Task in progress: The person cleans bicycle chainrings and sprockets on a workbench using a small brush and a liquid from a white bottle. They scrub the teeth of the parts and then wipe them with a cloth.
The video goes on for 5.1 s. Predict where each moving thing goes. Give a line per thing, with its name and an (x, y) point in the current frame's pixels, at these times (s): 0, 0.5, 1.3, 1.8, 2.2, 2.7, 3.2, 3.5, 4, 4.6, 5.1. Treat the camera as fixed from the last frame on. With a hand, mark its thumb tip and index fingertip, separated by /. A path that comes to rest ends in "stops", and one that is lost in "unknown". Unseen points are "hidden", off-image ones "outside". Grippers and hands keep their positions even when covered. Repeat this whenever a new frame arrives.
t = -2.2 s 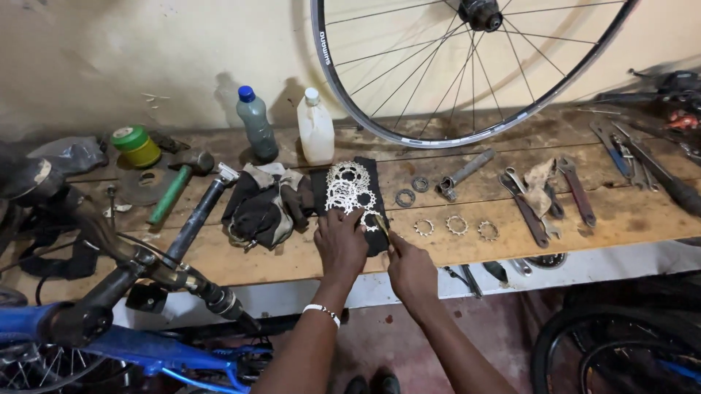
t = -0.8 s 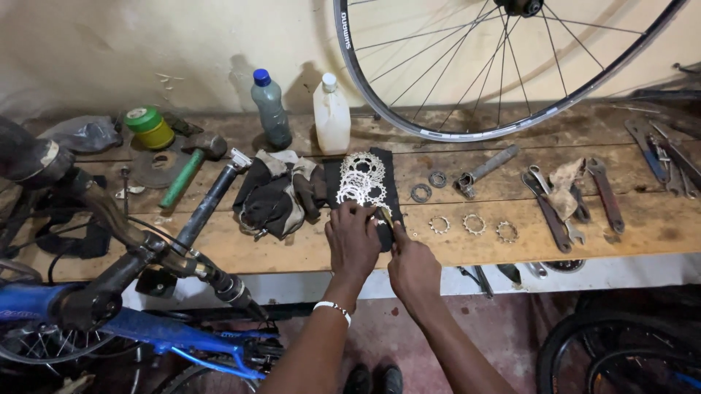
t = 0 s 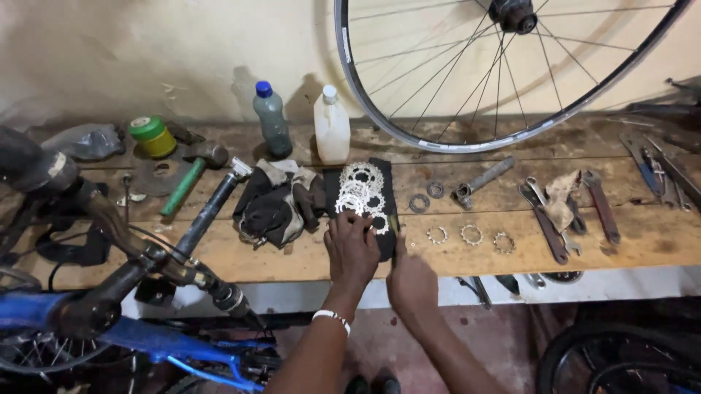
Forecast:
small yellow-handled brush: (395, 228) (397, 235) (387, 235) (389, 242) (389, 235) (389, 239) (388, 243) (389, 247) (388, 247) (388, 243) (387, 236)
right hand: (402, 266)/(402, 231) (404, 276)/(403, 237) (401, 273)/(393, 232) (398, 286)/(398, 245) (390, 271)/(397, 241) (390, 279)/(396, 250) (391, 284)/(393, 249) (397, 274)/(395, 253) (395, 295)/(396, 257) (396, 285)/(396, 244) (393, 278)/(397, 239)

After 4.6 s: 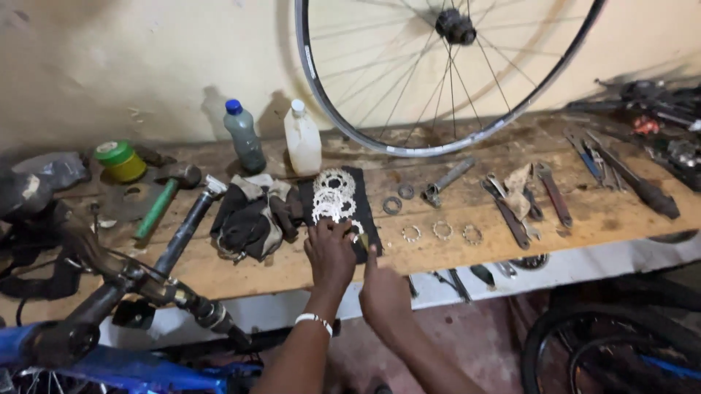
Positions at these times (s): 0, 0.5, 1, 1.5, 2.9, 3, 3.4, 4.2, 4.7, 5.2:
small yellow-handled brush: (366, 244) (365, 238) (365, 229) (424, 236) (404, 223) (387, 234) (365, 224) (363, 236) (365, 245) (369, 261)
small silver sprocket: (441, 230) (441, 230) (441, 230) (441, 230) (394, 228) (361, 239) (356, 238) stops
left hand: (348, 235)/(350, 223) (349, 236)/(350, 224) (354, 235)/(351, 223) (343, 230)/(343, 223) (354, 227)/(342, 216) (349, 222)/(336, 211) (357, 243)/(350, 224) (354, 244)/(352, 234) stops
right hand: (377, 283)/(374, 244) (374, 277)/(374, 240) (368, 264)/(370, 233) (431, 260)/(435, 252) (383, 235)/(386, 235) (369, 238)/(370, 241) (374, 237)/(369, 228) (370, 278)/(367, 241) (375, 290)/(368, 254) (380, 284)/(383, 262)

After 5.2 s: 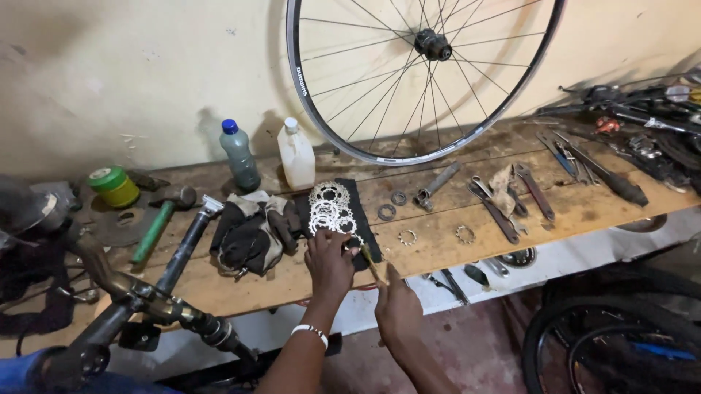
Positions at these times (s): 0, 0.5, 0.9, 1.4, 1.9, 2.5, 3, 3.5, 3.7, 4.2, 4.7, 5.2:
small yellow-handled brush: (371, 264) (362, 251) (365, 251) (367, 248) (373, 259) (381, 256) (365, 247) (365, 248) (367, 247) (367, 248) (364, 247) (379, 250)
right hand: (384, 284)/(385, 263) (370, 276)/(365, 258) (371, 273)/(367, 260) (376, 264)/(373, 259) (392, 271)/(379, 266) (386, 269)/(385, 255) (373, 270)/(366, 255) (376, 266)/(368, 251) (377, 266)/(373, 252) (376, 269)/(371, 257) (379, 267)/(371, 251) (390, 274)/(386, 251)

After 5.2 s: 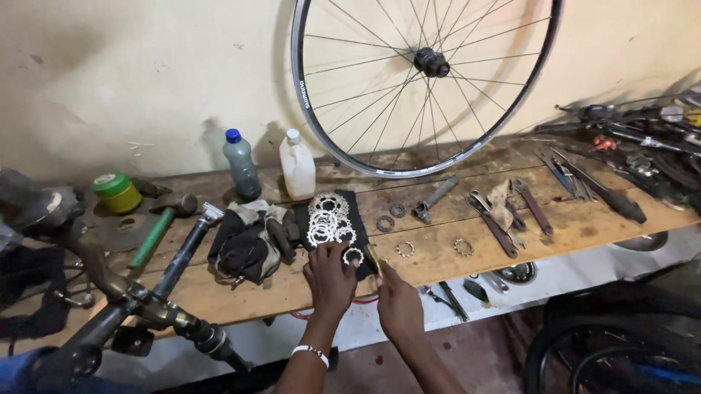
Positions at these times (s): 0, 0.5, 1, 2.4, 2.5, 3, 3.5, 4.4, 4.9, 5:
small yellow-handled brush: (375, 259) (363, 258) (366, 265) (366, 259) (364, 255) (362, 250) (368, 259) (368, 263) (364, 256) (364, 257)
right hand: (385, 283)/(382, 260) (381, 281)/(370, 260) (377, 281)/(373, 267) (375, 285)/(367, 265) (371, 277)/(365, 263) (374, 265)/(368, 254) (380, 272)/(376, 262) (379, 276)/(375, 278) (373, 268)/(369, 268) (374, 269)/(370, 271)

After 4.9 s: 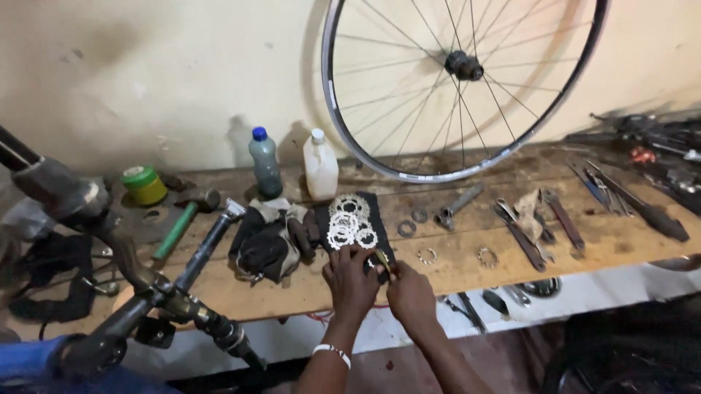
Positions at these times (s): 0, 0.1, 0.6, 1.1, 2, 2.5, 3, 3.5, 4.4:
small yellow-handled brush: (386, 263) (385, 263) (383, 266) (387, 267) (396, 273) (381, 266) (381, 261) (384, 273) (384, 265)
right hand: (395, 275)/(390, 275) (396, 276)/(391, 278) (396, 273)/(387, 273) (400, 275)/(396, 273) (397, 286)/(398, 270) (393, 292)/(385, 268) (392, 276)/(385, 263) (401, 307)/(389, 278) (396, 283)/(389, 268)

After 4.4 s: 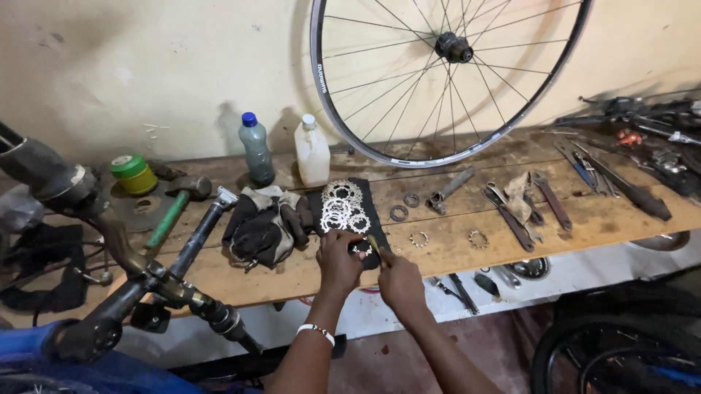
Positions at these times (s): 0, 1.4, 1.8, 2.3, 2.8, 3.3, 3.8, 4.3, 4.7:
small yellow-handled brush: (376, 246) (388, 251) (384, 254) (379, 252) (385, 253) (387, 259) (378, 257) (382, 252) (384, 252)
right hand: (388, 264)/(381, 249) (394, 280)/(391, 264) (386, 280)/(388, 264) (384, 278)/(380, 262) (391, 289)/(389, 264) (397, 290)/(392, 269) (393, 285)/(387, 268) (392, 273)/(390, 262) (397, 277)/(392, 265)

